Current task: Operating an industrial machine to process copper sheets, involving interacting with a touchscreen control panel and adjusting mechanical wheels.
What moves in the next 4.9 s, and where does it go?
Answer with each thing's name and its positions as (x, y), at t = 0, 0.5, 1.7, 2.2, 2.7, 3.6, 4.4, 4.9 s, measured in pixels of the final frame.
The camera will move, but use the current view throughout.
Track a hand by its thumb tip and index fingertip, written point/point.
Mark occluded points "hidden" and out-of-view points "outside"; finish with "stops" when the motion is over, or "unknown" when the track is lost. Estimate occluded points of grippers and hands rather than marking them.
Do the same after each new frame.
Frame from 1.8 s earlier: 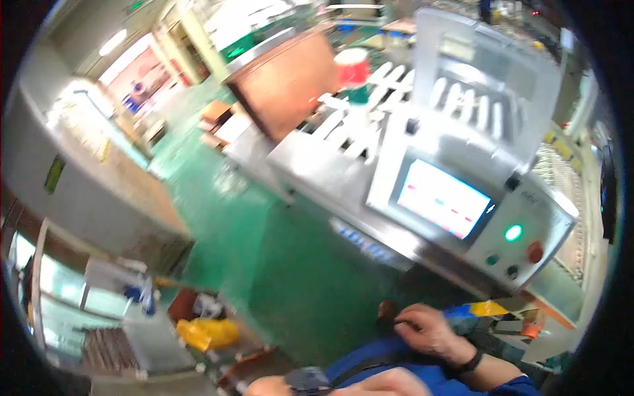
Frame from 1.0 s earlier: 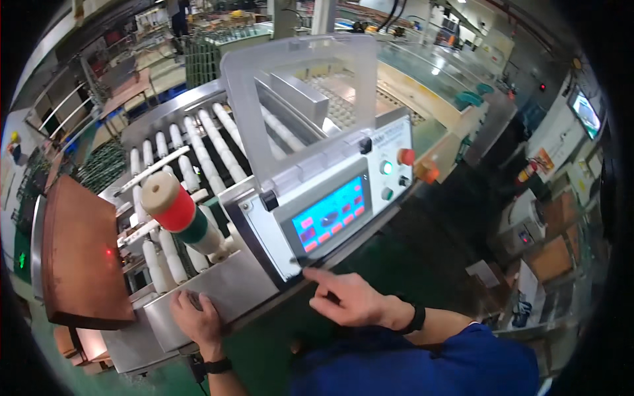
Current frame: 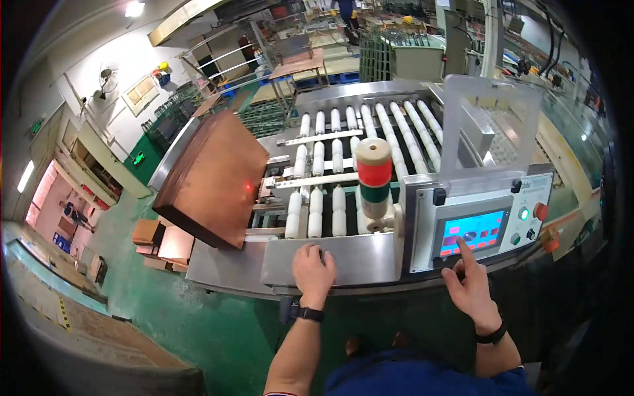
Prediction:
left hand: (326, 255)/(319, 250) (312, 253)/(307, 252) (315, 256)/(310, 254) stops
right hand: (447, 273)/(460, 238) (446, 273)/(461, 237) (451, 270)/(463, 236) (455, 267)/(465, 235) (446, 282)/(457, 255) stops

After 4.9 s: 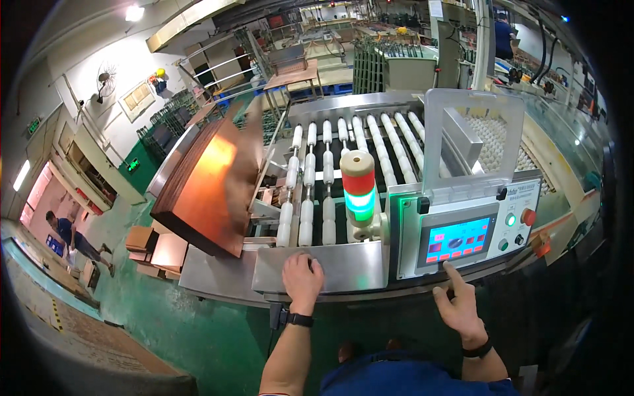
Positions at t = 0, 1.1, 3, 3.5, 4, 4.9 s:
right hand: (438, 291)/(447, 265) (422, 289)/(436, 257) (421, 292)/(433, 262) (422, 289)/(435, 259) (421, 282)/(433, 250) (426, 293)/(435, 265)

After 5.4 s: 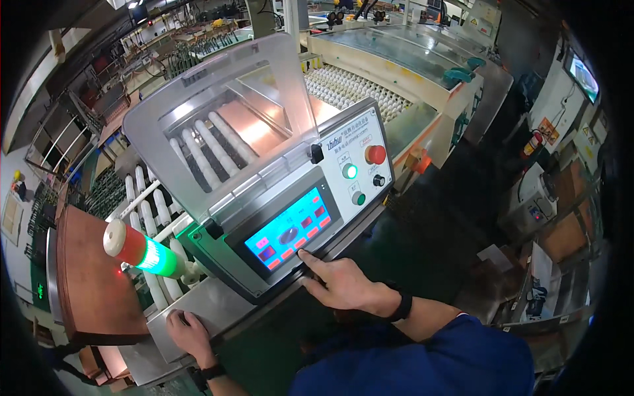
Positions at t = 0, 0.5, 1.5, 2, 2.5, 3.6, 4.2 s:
right hand: (307, 282)/(303, 249) (306, 279)/(303, 247) (307, 275)/(303, 245) (300, 289)/(295, 259) (289, 295)/(281, 261) (273, 281)/(263, 242) (274, 285)/(263, 249)

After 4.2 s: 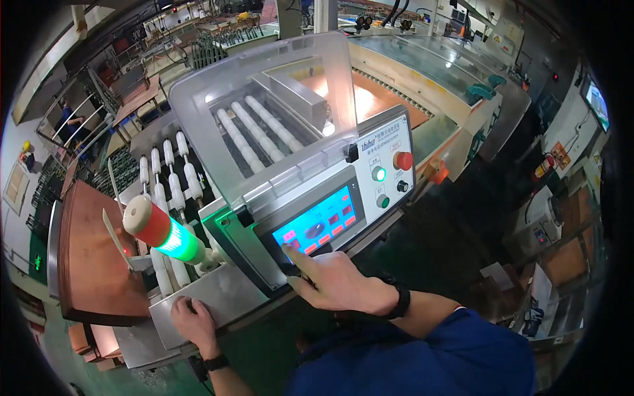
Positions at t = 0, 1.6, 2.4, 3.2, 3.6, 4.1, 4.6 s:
copper sheet: (367, 99) (367, 99) (367, 99) (367, 99) (367, 99) (367, 99) (382, 92)
copper sheet: hidden (80, 252) (190, 185) (223, 173) (247, 154) stops
left hand: (193, 303)/(188, 302) (58, 268)/(55, 267) (191, 240)/(184, 224) (217, 218)/(214, 207) (195, 265)/(190, 258) (191, 306)/(183, 305) (308, 341)/(293, 349)
right hand: (293, 281)/(286, 243) (235, 329)/(222, 306) (309, 320)/(310, 298) (334, 319)/(335, 301) (426, 238)/(428, 224) (432, 112)/(433, 111) (370, 106)/(372, 103)

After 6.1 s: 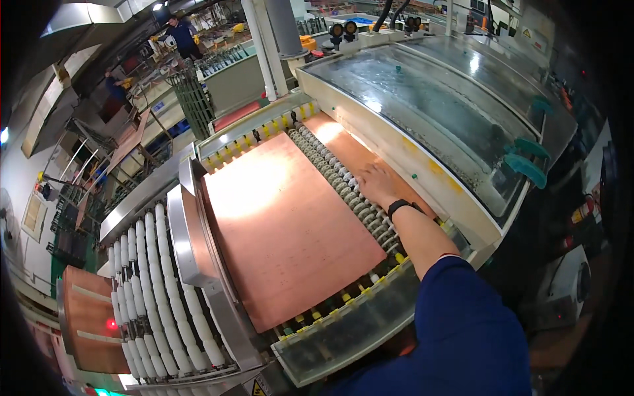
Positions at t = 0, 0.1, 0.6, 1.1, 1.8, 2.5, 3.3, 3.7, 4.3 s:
copper sheet: (363, 163) (364, 163) (375, 167) (375, 167) (375, 167) hidden hidden hidden hidden
copper sheet: (285, 228) (285, 228) (288, 223) (302, 218) (307, 216) (243, 330) stops
left hand: outside outside outside outside outside (145, 392)/(139, 386) (148, 389)/(142, 384) stops
right hand: (360, 178)/(361, 172) (362, 178)/(362, 172) (312, 238)/(309, 215) (328, 231)/(325, 209) (346, 206)/(345, 186) outside outside outside outside

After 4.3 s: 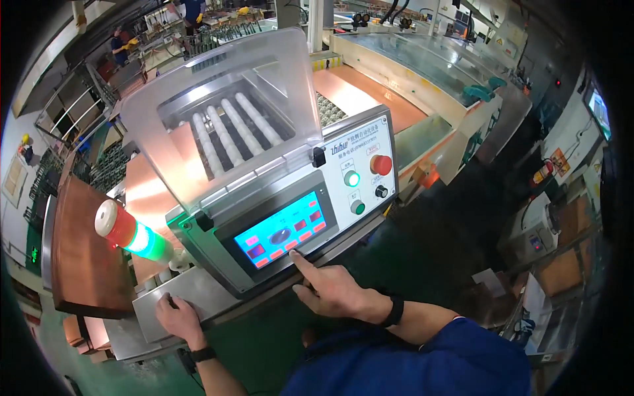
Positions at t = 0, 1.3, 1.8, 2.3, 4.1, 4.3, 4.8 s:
copper sheet: (365, 97) (365, 97) (365, 97) (365, 97) (365, 97) (365, 97) (392, 73)
copper sheet: (163, 193) (163, 193) (163, 193) (163, 193) (326, 121) stops
left hand: (173, 300)/(166, 296) (174, 300)/(169, 296) (174, 300)/(168, 297) (174, 298)/(170, 300) (167, 312)/(159, 313) (167, 309)/(159, 309) (166, 297)/(157, 298)
right hand: (299, 290)/(295, 251) (260, 286)/(249, 242) (269, 306)/(256, 263) (293, 304)/(280, 269) (381, 124)/(381, 122) (380, 120)/(380, 119) (376, 103)/(378, 100)

